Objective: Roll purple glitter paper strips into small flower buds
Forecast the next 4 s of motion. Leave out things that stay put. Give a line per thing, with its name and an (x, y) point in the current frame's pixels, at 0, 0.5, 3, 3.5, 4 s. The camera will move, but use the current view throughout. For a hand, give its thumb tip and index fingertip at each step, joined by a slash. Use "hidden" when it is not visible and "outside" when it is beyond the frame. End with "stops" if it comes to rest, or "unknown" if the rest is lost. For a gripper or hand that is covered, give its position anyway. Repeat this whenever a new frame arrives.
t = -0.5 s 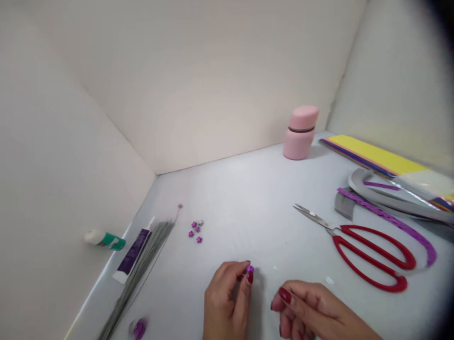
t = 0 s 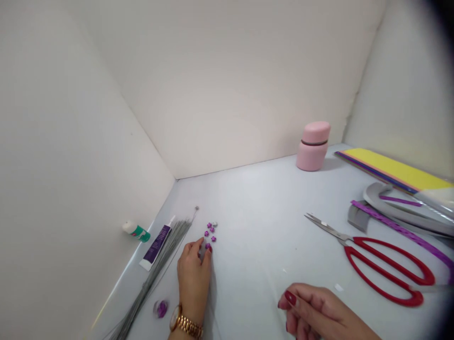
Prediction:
purple glitter paper strip: (406, 232) (406, 232) (391, 287) (315, 312) (278, 246)
left hand: (206, 249)/(205, 240) (211, 261)/(213, 252) unknown

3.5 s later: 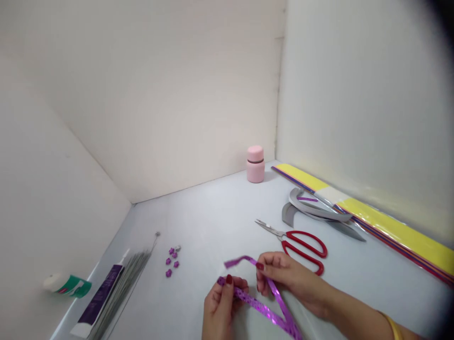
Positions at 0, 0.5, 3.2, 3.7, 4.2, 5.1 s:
purple glitter paper strip: (261, 308) (232, 255) hidden hidden (254, 294) (234, 274)
purple glitter paper strip: hidden hidden (255, 264) (275, 208) (274, 202) (263, 203)
left hand: (233, 276)/(239, 283) (209, 268)/(210, 281) unknown
right hand: (255, 267)/(261, 278) (281, 229)/(290, 236) (247, 268)/(247, 272) (295, 211)/(289, 209) (292, 206)/(289, 201) (257, 285)/(252, 278)

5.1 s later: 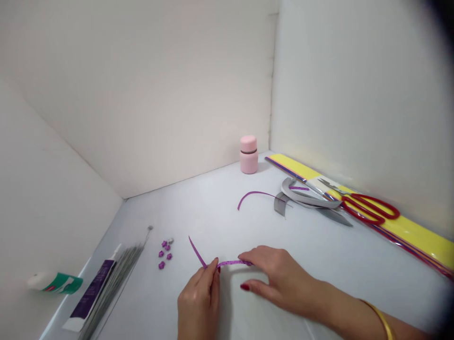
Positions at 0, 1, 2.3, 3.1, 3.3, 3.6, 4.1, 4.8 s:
purple glitter paper strip: (226, 263) (232, 269) (235, 270) (230, 270) (230, 268) (231, 270) (234, 270) (226, 286)
left hand: (214, 273)/(217, 261) (228, 280)/(224, 265) (239, 279)/(245, 282) (228, 278)/(235, 284) (234, 276)/(239, 290) (235, 276)/(241, 300) (247, 285)/(247, 291) (221, 269)/(221, 279)
right hand: (247, 273)/(243, 267) (246, 257)/(240, 262) (239, 268)/(237, 265) (232, 271)/(236, 269) (232, 273)/(230, 264) (233, 272)/(225, 261) (233, 265)/(236, 267) (232, 300)/(237, 299)

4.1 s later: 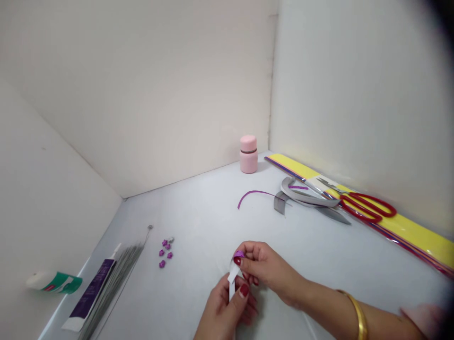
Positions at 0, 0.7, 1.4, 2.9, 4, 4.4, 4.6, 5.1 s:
purple glitter paper strip: (235, 267) (228, 283) (238, 289) (243, 279) (233, 278) (233, 279) (225, 268) (228, 278)
left hand: (248, 282)/(248, 288) (223, 266)/(223, 277) (233, 271)/(232, 292) (234, 271)/(237, 279) (222, 266)/(220, 277) (221, 267)/(219, 281) (217, 263)/(217, 277) (221, 266)/(224, 277)
right hand: (234, 262)/(237, 265) (234, 297)/(238, 295) (230, 278)/(237, 280) (231, 266)/(233, 273) (245, 271)/(225, 277) (241, 279)/(231, 286) (242, 261)/(243, 268) (230, 301)/(240, 308)

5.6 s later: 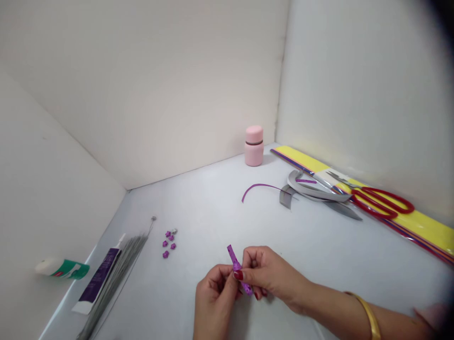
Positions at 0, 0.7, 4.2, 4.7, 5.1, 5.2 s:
purple glitter paper strip: (238, 270) (258, 256) (240, 245) stops
left hand: (240, 267)/(241, 279) (260, 283)/(257, 299) unknown
right hand: (233, 274)/(248, 276) (257, 216)/(259, 226) (236, 253)/(246, 265) (235, 257)/(247, 266) (236, 256)/(246, 266) (237, 252)/(247, 264)

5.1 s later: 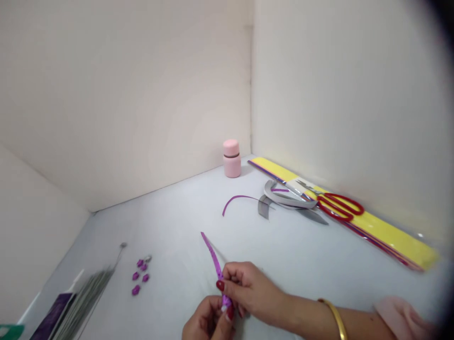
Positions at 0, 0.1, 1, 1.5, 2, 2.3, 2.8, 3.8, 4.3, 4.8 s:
right hand: (214, 283)/(225, 293) (215, 278)/(227, 290) (214, 279)/(227, 293) (214, 279)/(226, 292) (214, 281)/(226, 291) (216, 280)/(228, 294) (213, 280)/(224, 292) (214, 289)/(227, 299) (215, 277)/(228, 289) (213, 299)/(220, 299)

